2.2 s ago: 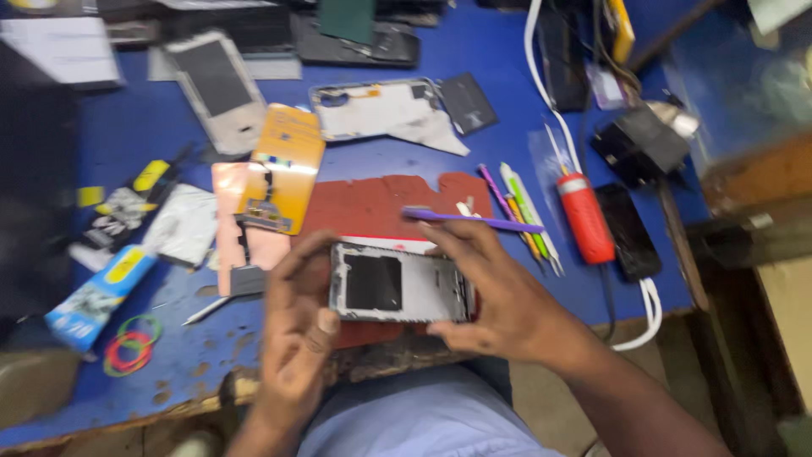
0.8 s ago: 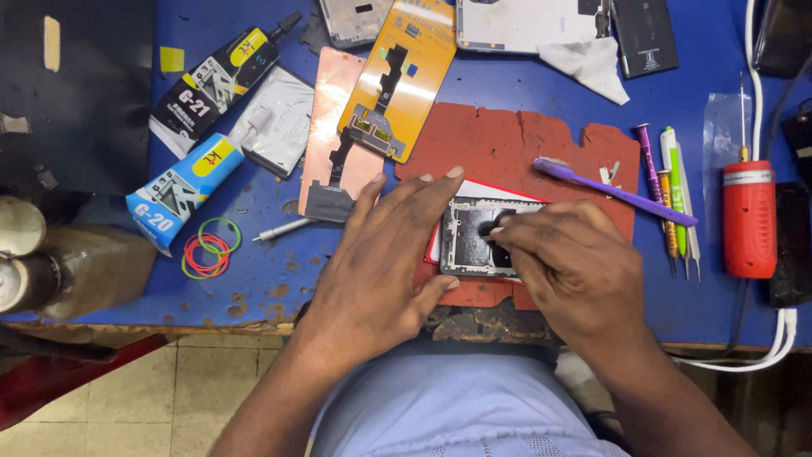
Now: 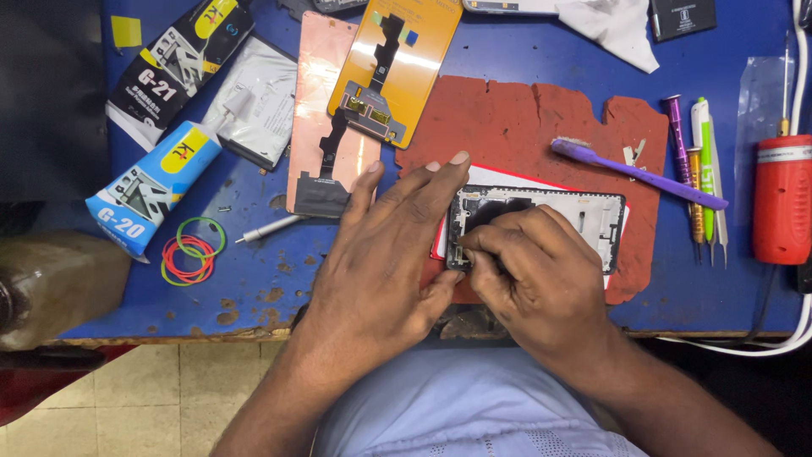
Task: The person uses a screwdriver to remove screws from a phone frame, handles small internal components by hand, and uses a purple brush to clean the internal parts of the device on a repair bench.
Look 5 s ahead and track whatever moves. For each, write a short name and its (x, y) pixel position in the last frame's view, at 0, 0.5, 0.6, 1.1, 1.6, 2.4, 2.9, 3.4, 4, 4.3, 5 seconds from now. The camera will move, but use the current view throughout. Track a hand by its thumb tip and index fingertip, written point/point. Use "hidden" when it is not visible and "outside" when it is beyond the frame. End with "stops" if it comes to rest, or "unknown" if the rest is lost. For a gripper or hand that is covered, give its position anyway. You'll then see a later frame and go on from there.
right hand: (472, 257)/(477, 239) (474, 252)/(479, 237) (473, 255)/(478, 238) (474, 265)/(476, 250) (476, 250)/(481, 235) (475, 254)/(476, 240) (472, 264)/(473, 249) (469, 273)/(468, 254) (472, 267)/(469, 250) (474, 276)/(466, 256) (483, 277)/(461, 260)

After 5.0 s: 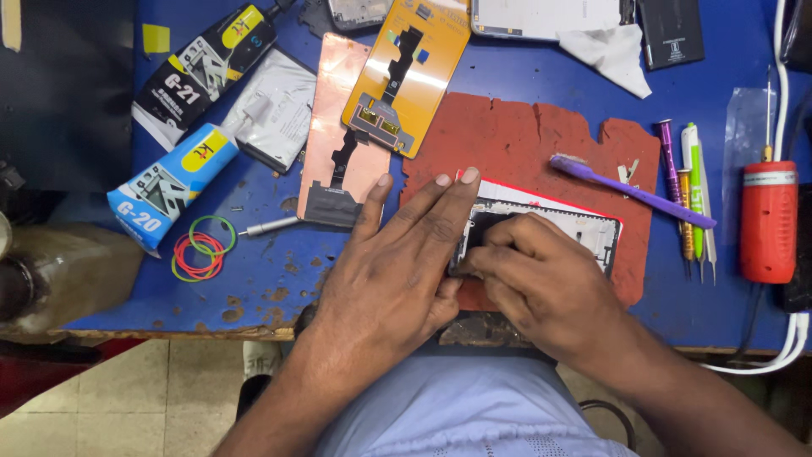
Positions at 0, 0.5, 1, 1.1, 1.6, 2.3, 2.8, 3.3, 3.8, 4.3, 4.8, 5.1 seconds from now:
black and silver phone frame: (535, 244) (547, 247) (553, 244) (565, 251) (550, 240) (543, 232) stops
left hand: (453, 282)/(465, 178) (455, 284)/(475, 173) (461, 299)/(467, 196) (478, 303)/(479, 204) (469, 297)/(449, 164) (468, 293)/(438, 159) (465, 297)/(436, 159) (463, 293)/(436, 157) (462, 295)/(437, 159) (460, 294)/(437, 159) (467, 295)/(436, 159) (467, 295)/(435, 160)
right hand: (487, 280)/(468, 264) (507, 293)/(490, 268) (572, 289)/(576, 272) (576, 278)/(574, 263) (502, 228)/(498, 206) (483, 221)/(482, 200) (479, 220)/(480, 199) (475, 239)/(475, 218) (478, 238)/(477, 219) (496, 237)/(496, 218) (484, 224)/(482, 204) (480, 222)/(480, 201)

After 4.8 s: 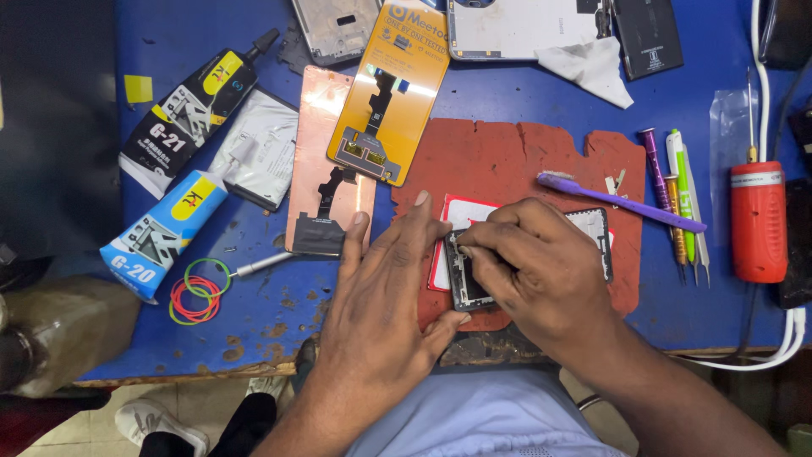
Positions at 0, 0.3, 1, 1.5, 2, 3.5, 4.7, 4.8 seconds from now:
right hand: (473, 251)/(468, 233) (468, 250)/(467, 230) (468, 241)/(479, 240) (470, 234)/(482, 230) (523, 231)/(528, 218) (477, 257)/(466, 245) (475, 248)/(469, 232) (474, 254)/(467, 241)

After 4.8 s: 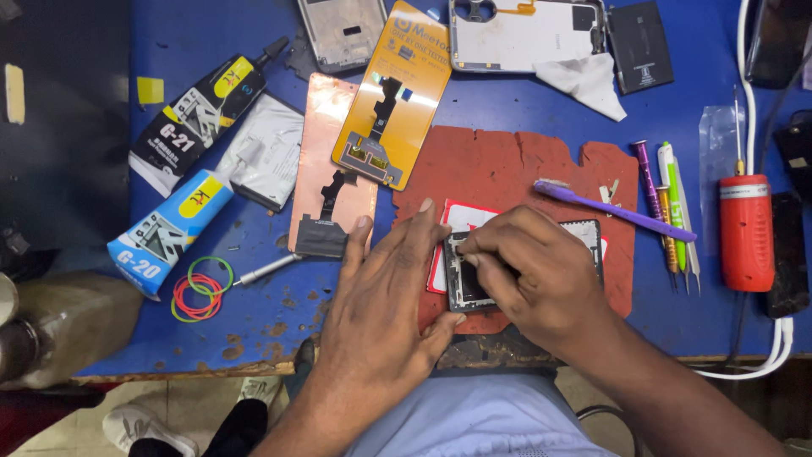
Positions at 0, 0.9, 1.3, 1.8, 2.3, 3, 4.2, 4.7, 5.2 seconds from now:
right hand: (476, 257)/(470, 244) (477, 253)/(471, 231) (471, 271)/(469, 254) (477, 273)/(471, 258) (479, 276)/(473, 261) stops

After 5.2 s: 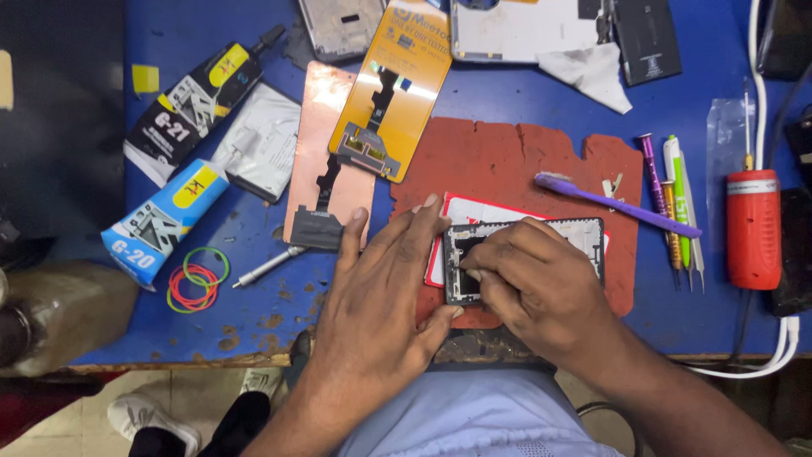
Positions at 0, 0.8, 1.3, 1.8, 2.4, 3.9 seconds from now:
red electric rotary tool with metal tip: (754, 228) (754, 228) (754, 228) (754, 228) (791, 225) (584, 331)
small metal blade: hidden hidden hidden (496, 266) (634, 254) (634, 254)
left hand: (452, 315)/(426, 199) (452, 315)/(428, 203) (450, 317)/(427, 205) (450, 313)/(424, 199) (466, 317)/(455, 218) (458, 318)/(490, 268)
right hand: (480, 276)/(472, 258) (477, 279)/(473, 262) (479, 281)/(470, 262) (518, 274)/(514, 261) (766, 223)/outside (560, 349)/(580, 296)

